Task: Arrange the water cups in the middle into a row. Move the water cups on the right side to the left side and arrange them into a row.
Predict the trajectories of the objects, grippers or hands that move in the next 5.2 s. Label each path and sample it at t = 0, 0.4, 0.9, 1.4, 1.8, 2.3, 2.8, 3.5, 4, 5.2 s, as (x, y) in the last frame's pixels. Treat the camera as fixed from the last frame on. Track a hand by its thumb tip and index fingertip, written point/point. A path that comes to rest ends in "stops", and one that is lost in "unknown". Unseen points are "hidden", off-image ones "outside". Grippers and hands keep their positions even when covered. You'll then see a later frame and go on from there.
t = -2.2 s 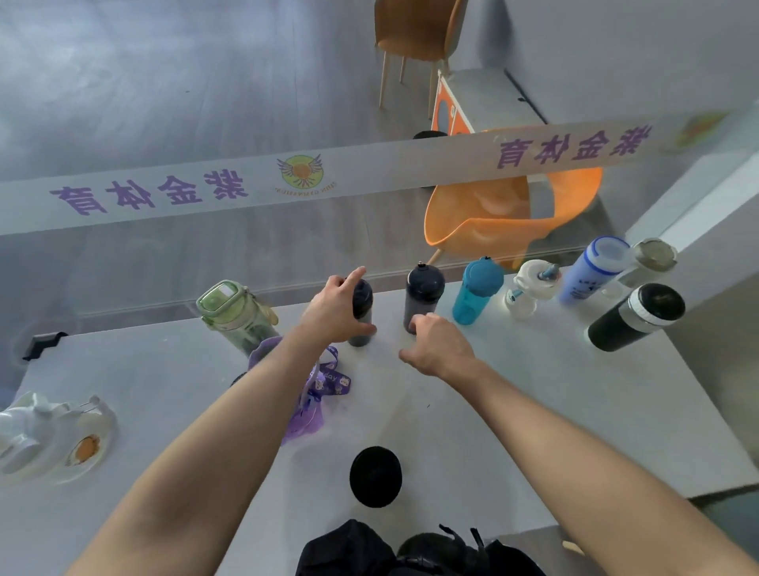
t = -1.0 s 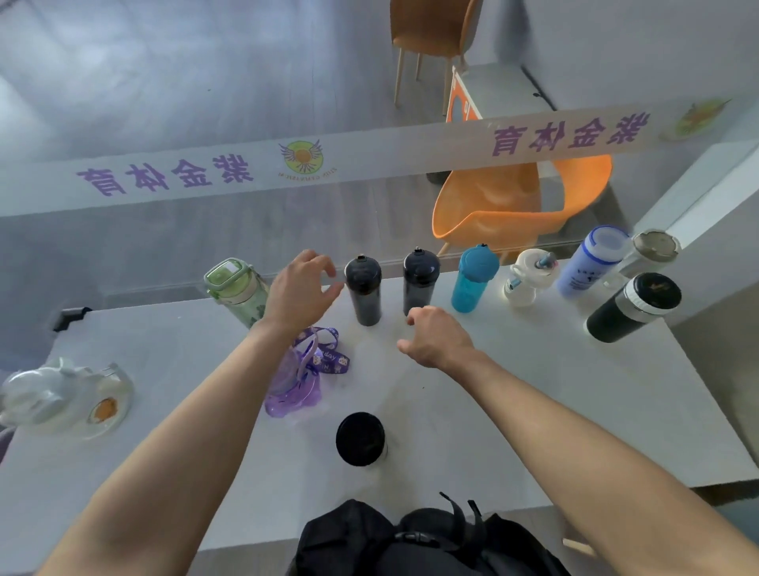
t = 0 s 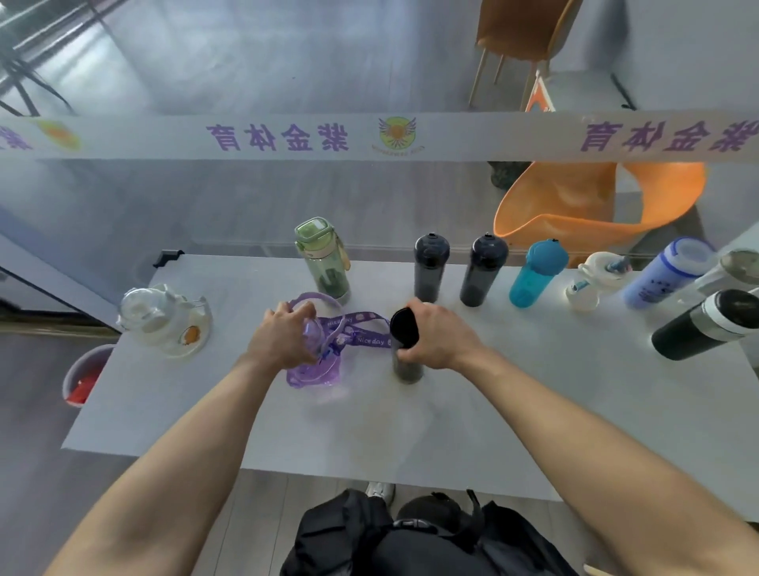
tall black thermos: (407, 344) (379, 333) (384, 313) (372, 274) (372, 264) stops
purple bottle with lanyard: (313, 353) (256, 373) stops
light green bottle: (324, 260) (324, 260) (324, 260) (323, 264) (309, 264) (292, 266) (280, 268) (270, 274) stops
black thermos with white band: (707, 325) (707, 325) (707, 325) (707, 325) (707, 325) (707, 325) (707, 325) (707, 325) (706, 318) (380, 318)
left hand: (322, 362)/(316, 317) (268, 390)/(257, 341) (326, 277)/(302, 217) (318, 264)/(313, 224) (305, 261)/(302, 221) (287, 262)/(279, 222) (278, 268)/(263, 218) (445, 247)/(449, 220) (617, 284)/(614, 263) (324, 231)/(321, 216)
right hand: (397, 355)/(409, 323) (372, 338)/(384, 302) (375, 316)/(391, 282) (359, 274)/(379, 244) (360, 262)/(380, 233) (356, 260)/(378, 232) (357, 265)/(384, 225) (483, 311)/(501, 296) (691, 322)/(717, 321) (360, 311)/(377, 289)

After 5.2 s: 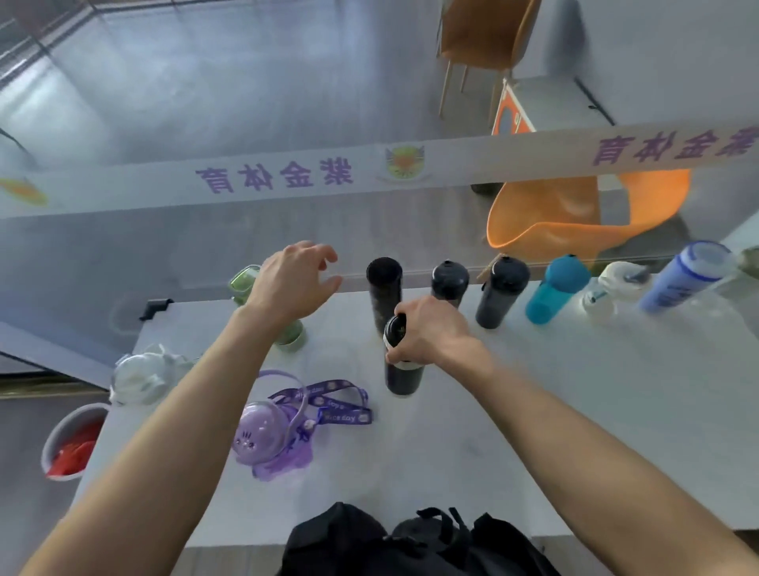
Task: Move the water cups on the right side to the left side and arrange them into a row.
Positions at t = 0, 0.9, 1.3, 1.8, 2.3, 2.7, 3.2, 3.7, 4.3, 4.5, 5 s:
purple bottle with lanyard: (268, 436) (268, 436) (268, 436) (268, 436) (266, 435) (258, 428) (221, 390) (208, 345) (216, 336) (218, 336) (225, 330)
light green bottle: (268, 309) (284, 312) (286, 309) (276, 305) (268, 304) stops
black thermos with white band: (402, 356) (333, 311) stops
clear bottle with white lid: (148, 376) (148, 376) (148, 376) (148, 376) (148, 376) (167, 383) (134, 368) (136, 342) (135, 340) (136, 340) (143, 336)
left hand: (343, 276)/(337, 259) (278, 296)/(269, 271) (286, 294)/(278, 267) (278, 313)/(250, 252) (191, 389)/(164, 338) (170, 409)/(137, 348) (128, 382)/(128, 334) (120, 367)/(131, 312) (117, 365)/(129, 309) (124, 366)/(131, 307) (132, 361)/(139, 303)
right hand: (389, 358)/(403, 330) (311, 312)/(328, 283) (303, 314)/(332, 279) (320, 322)/(338, 300) (246, 483)/(243, 394) (227, 465)/(241, 393) (187, 419)/(208, 362) (176, 368)/(197, 307) (182, 355)/(207, 298) (191, 352)/(207, 295) (206, 346)/(211, 293)

